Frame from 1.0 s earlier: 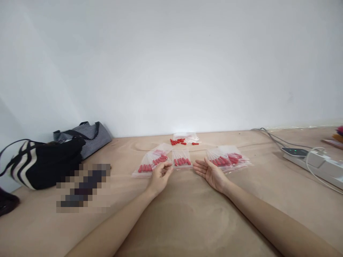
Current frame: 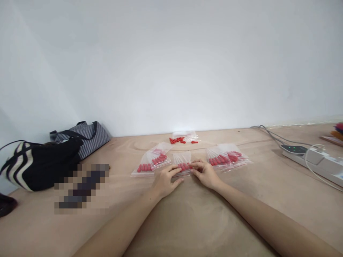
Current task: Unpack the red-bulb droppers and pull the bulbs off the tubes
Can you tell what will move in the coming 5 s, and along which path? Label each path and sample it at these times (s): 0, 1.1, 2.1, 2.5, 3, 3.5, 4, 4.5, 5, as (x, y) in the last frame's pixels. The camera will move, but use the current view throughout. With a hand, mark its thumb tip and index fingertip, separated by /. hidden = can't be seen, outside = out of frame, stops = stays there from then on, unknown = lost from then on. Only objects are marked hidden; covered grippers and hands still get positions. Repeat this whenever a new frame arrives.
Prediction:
clear zip bag: (182, 162) (185, 164) (185, 164) (186, 164) (183, 168) (184, 174) (182, 173) stops
left hand: (182, 179)/(183, 170) (183, 167)/(184, 173) (188, 172)/(186, 176) (191, 173)/(185, 179) (179, 173)/(174, 168) (181, 182)/(185, 174) (185, 193)/(186, 175) (182, 194)/(186, 177) (179, 193)/(184, 177)
right hand: (191, 170)/(188, 167) (190, 173)/(187, 175) (185, 174)/(185, 175) (187, 170)/(187, 175) (193, 175)/(187, 177) (199, 172)/(202, 174) (194, 179)/(190, 172) (193, 178)/(190, 175) (192, 181)/(187, 176)

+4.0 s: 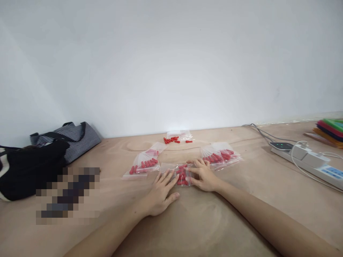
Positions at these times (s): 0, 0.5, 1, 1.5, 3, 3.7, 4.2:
right hand: (188, 179)/(184, 172) (187, 179)/(184, 176) (186, 182)/(181, 177) (185, 186)/(185, 177) (188, 180)/(187, 177) (185, 183)/(184, 182) (184, 187)/(183, 181)

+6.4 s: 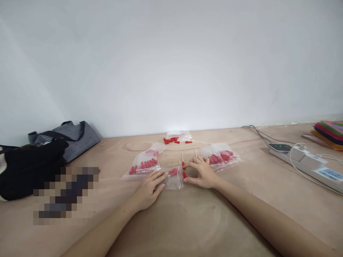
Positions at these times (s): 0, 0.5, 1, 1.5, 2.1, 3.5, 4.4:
clear zip bag: (171, 178) (171, 181) (172, 184) (171, 183) (171, 184) (169, 184) (157, 194)
pair of red-bulb droppers: (172, 173) (172, 173) (175, 178) (177, 185) (187, 184) (189, 162) (190, 162)
left hand: (163, 185)/(168, 174) (164, 187)/(169, 176) (163, 190)/(171, 180) (162, 187)/(170, 179) (164, 187)/(171, 180) (156, 178)/(157, 174) (140, 192)/(143, 190)
right hand: (184, 183)/(184, 169) (183, 177)/(183, 176) (179, 185)/(178, 179) (178, 194)/(180, 181) (186, 193)/(190, 187) (188, 164)/(186, 163) (157, 169)/(157, 170)

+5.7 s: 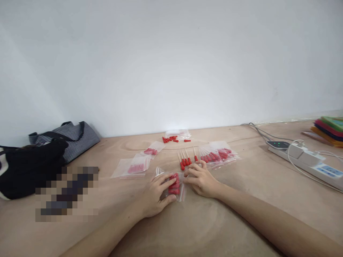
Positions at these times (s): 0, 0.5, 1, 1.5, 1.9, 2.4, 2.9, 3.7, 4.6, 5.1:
bunch of red-bulb droppers: hidden hidden hidden hidden hidden hidden hidden (176, 187) (184, 183) (189, 182)
left hand: (175, 198)/(178, 181) (177, 183)/(185, 182) (178, 181)/(181, 186) (176, 179)/(180, 184) (179, 180)/(179, 183) (177, 181)/(177, 185) (169, 200)/(171, 176) (169, 196)/(172, 175) (168, 196)/(175, 179) (166, 194)/(174, 180)
right hand: (189, 181)/(182, 183) (184, 186)/(186, 183) (185, 184)/(183, 187) (185, 182)/(183, 184) (186, 184)/(187, 187) (188, 181)/(189, 187) (185, 184)/(183, 185) (177, 198)/(179, 184) (186, 188)/(187, 184) (188, 192)/(189, 180)

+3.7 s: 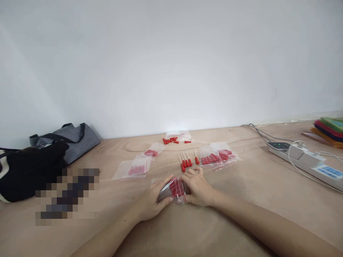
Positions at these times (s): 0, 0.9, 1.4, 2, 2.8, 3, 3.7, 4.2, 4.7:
bunch of red-bulb droppers: (177, 188) (184, 185) (190, 184) (199, 184) (197, 157) (192, 159) stops
left hand: (170, 198)/(173, 177) (169, 198)/(176, 180) (168, 195)/(175, 181) stops
right hand: (178, 200)/(180, 186) (187, 190)/(188, 186) (190, 194)/(190, 181) (201, 190)/(201, 187) (196, 156)/(200, 159) (192, 157)/(197, 157) (186, 183)/(183, 180) (181, 189)/(179, 179) (180, 190)/(178, 182)

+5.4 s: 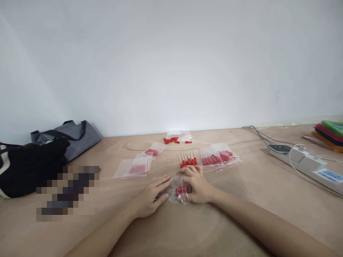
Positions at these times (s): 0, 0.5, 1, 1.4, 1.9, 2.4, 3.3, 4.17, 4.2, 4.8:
clear zip bag: (173, 190) (174, 190) (174, 189) (175, 189) (174, 191) (164, 184) (133, 160) (132, 164) stops
clear zip bag: (140, 166) (140, 166) (140, 166) (140, 166) (140, 166) (140, 166) (141, 165) (155, 179) (156, 179) (165, 179)
pair of red-bulb droppers: (180, 191) (197, 189) (210, 174) (206, 159) (197, 164) stops
left hand: (167, 195)/(174, 182) (167, 195)/(174, 183) (166, 195)/(173, 183) (166, 192)/(172, 183) (163, 190)/(166, 179) (155, 176)/(155, 176) (144, 175)/(145, 177) (144, 176)/(147, 165) (143, 175)/(145, 165) (172, 201)/(173, 176)
right hand: (179, 199)/(182, 189) (198, 199)/(199, 188) (210, 181)/(212, 180) (199, 157)/(205, 159) (193, 168)/(191, 159) (196, 167)/(193, 164) (195, 169)/(194, 164) (171, 211)/(161, 190) (171, 211)/(161, 190) (186, 192)/(181, 184)

